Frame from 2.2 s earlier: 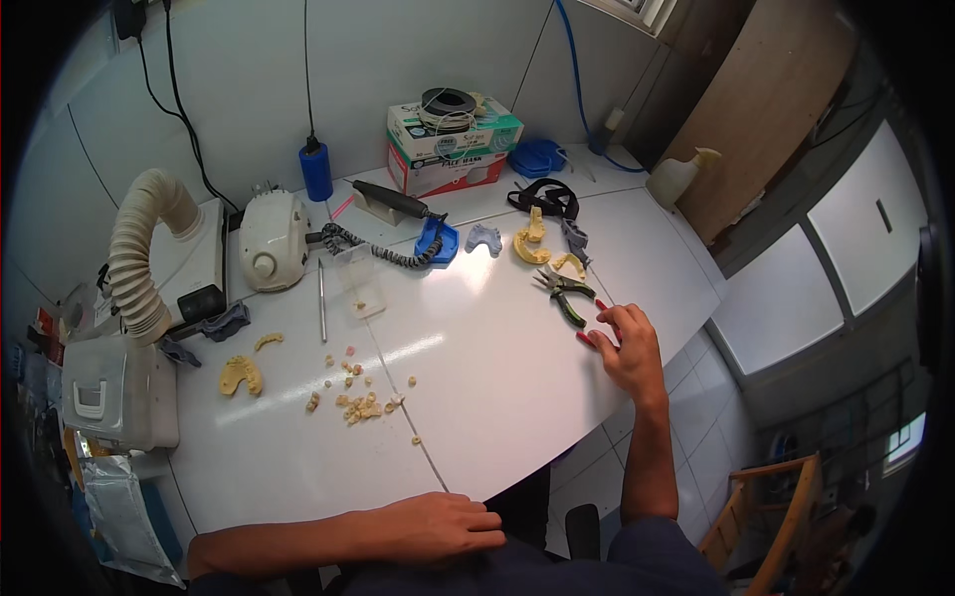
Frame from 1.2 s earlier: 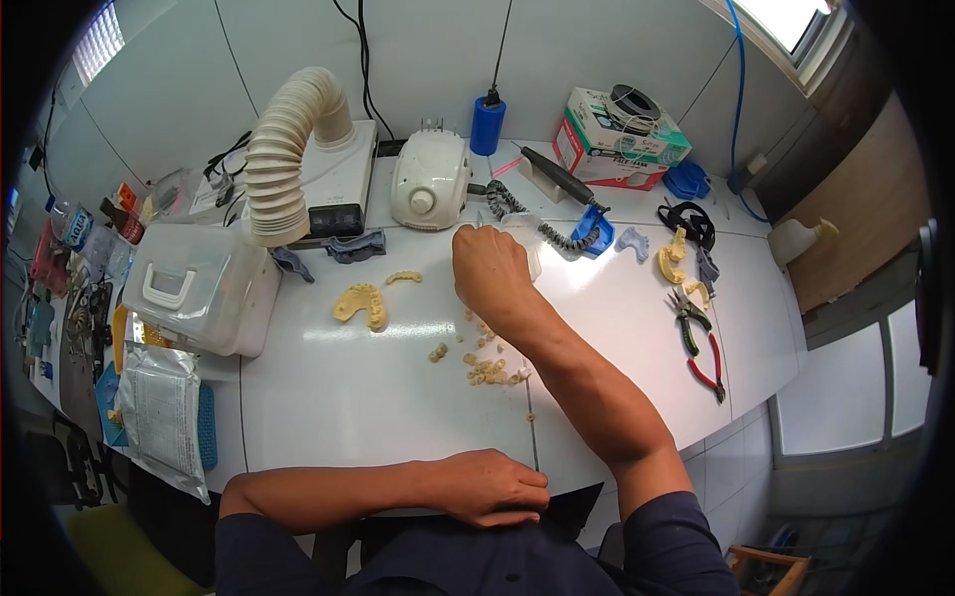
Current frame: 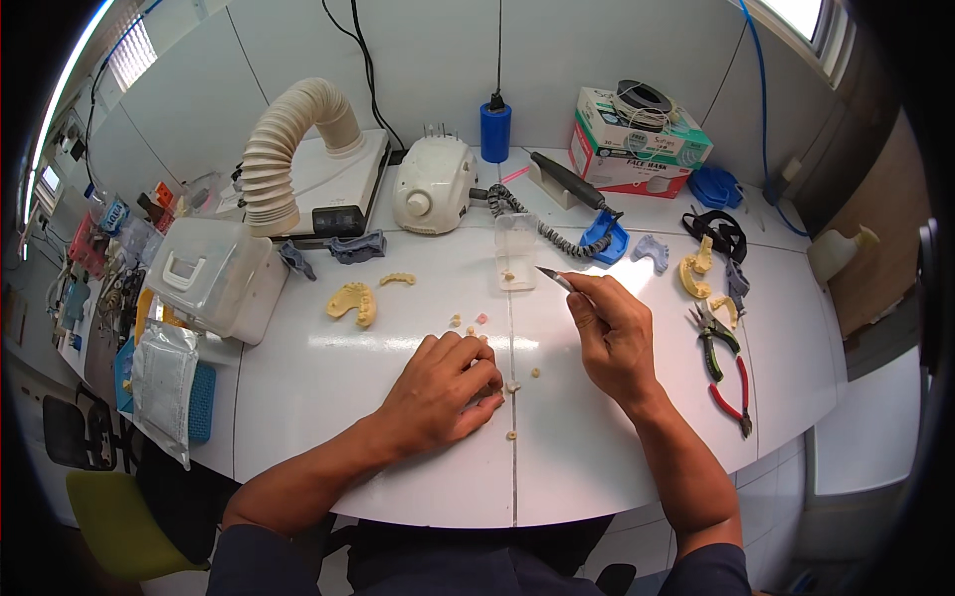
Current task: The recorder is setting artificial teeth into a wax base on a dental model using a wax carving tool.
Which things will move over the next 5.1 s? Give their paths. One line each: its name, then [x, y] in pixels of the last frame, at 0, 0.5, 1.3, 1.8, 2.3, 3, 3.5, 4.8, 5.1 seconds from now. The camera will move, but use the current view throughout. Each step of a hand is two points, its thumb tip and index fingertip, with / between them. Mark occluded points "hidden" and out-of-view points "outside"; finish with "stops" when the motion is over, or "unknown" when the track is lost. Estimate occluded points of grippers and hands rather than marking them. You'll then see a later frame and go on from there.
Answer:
silver craft knife: [579, 294] [500, 444] [499, 424] [490, 423] stops
left hand: [489, 402]/[493, 385] [436, 415]/[440, 400] [437, 409]/[446, 393] [439, 417]/[447, 398] [439, 417]/[445, 400] unknown
right hand: [573, 297]/[568, 279] [498, 451]/[491, 434] [501, 436]/[494, 415] [502, 439]/[489, 418] [497, 438]/[489, 415] stops

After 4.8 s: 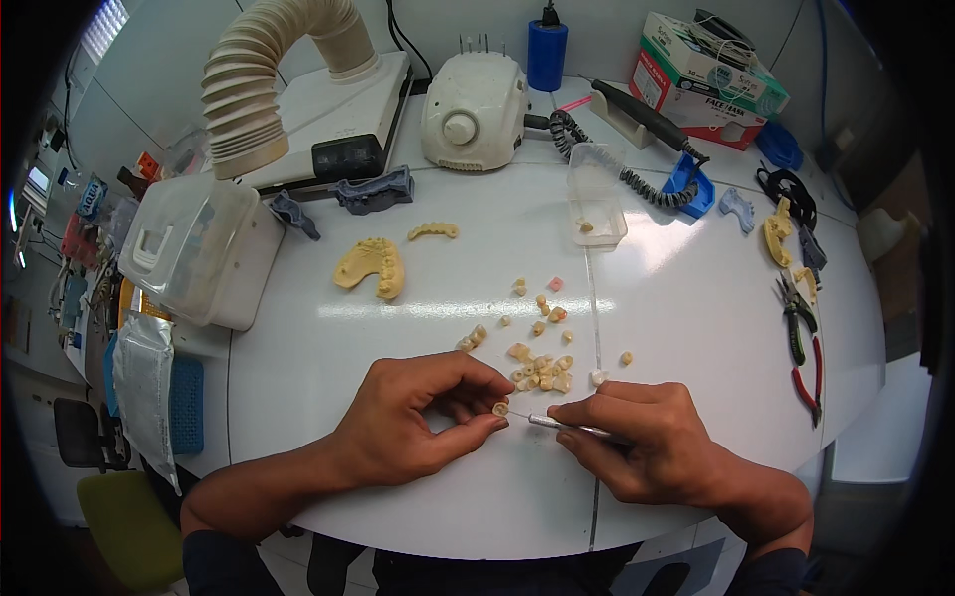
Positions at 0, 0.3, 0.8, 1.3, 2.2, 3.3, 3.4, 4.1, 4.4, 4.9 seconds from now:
silver craft knife: [570, 428] [571, 425] [568, 428] [570, 424] [661, 393] [658, 398] [660, 400] [654, 402] [653, 308] [698, 358]
small ivory artificial tooth: [500, 408] [501, 409] [499, 412] [499, 409] [580, 404] [574, 408] [576, 409] [572, 418] [536, 387] [533, 372]
left hand: [494, 424]/[501, 396] [495, 426]/[502, 400] [496, 427]/[499, 403] [496, 427]/[499, 403] [562, 408]/[565, 389] [552, 425]/[563, 403] [552, 426]/[564, 405] [556, 434]/[573, 405] [527, 391]/[544, 370] [517, 378]/[534, 356]
right hand: [572, 442]/[561, 416] [572, 438]/[563, 415] [573, 441]/[560, 416] [571, 438]/[560, 412] [591, 411]/[587, 388] [586, 414]/[590, 401] [586, 415]/[592, 402] [580, 426]/[599, 397] [650, 356]/[643, 269] [672, 363]/[650, 326]

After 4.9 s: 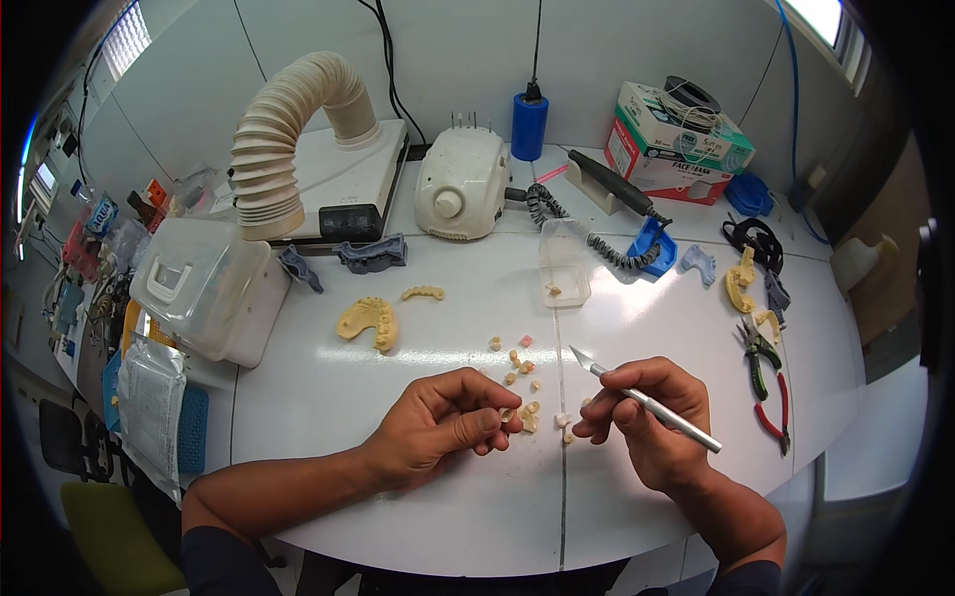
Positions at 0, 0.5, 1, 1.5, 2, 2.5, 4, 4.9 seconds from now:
silver craft knife: [646, 401] [640, 421] [623, 434] [615, 447] [618, 446] [617, 443] [614, 454] [614, 452]
small ivory artificial tooth: [506, 414] [509, 419] [515, 425] [517, 429] stops
left hand: [492, 418]/[506, 401] [502, 428]/[514, 404] [502, 426]/[511, 418] [505, 428]/[515, 421] [507, 432]/[517, 424] [507, 429]/[519, 425] [510, 439]/[513, 423] [509, 440]/[507, 423]
right hand: [623, 405]/[605, 375] [601, 433]/[586, 407] [577, 446]/[577, 425] [572, 454]/[570, 438] [573, 455]/[571, 441] [573, 451]/[570, 433] [566, 458]/[568, 446] [568, 454]/[568, 443]

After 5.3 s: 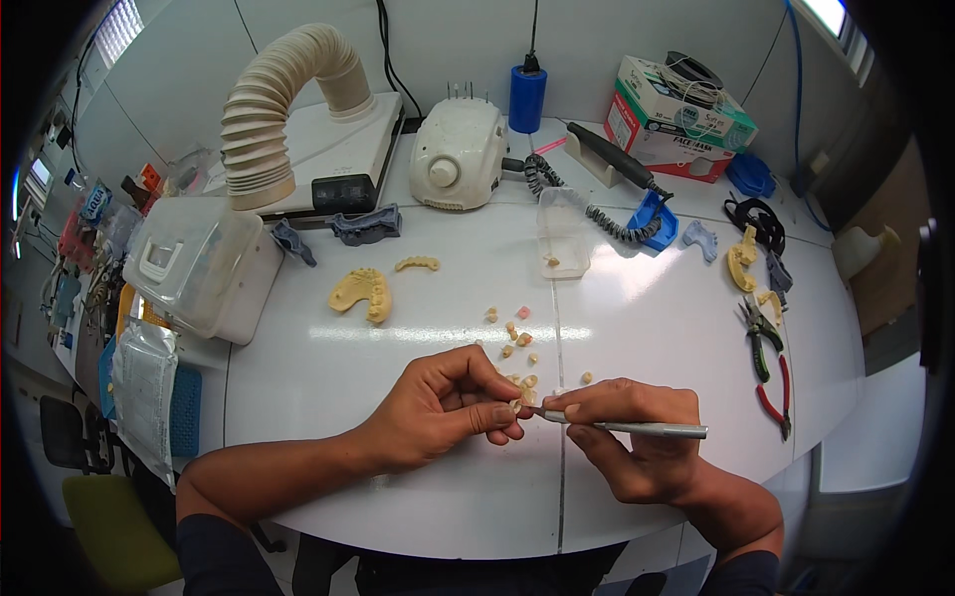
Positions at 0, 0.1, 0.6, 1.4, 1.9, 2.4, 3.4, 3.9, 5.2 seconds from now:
left hand: [506, 415]/[504, 398] [505, 415]/[503, 398] [506, 411]/[506, 399] [506, 401]/[520, 403] [506, 400]/[518, 400] [508, 392]/[521, 402] [507, 399]/[519, 391] stops

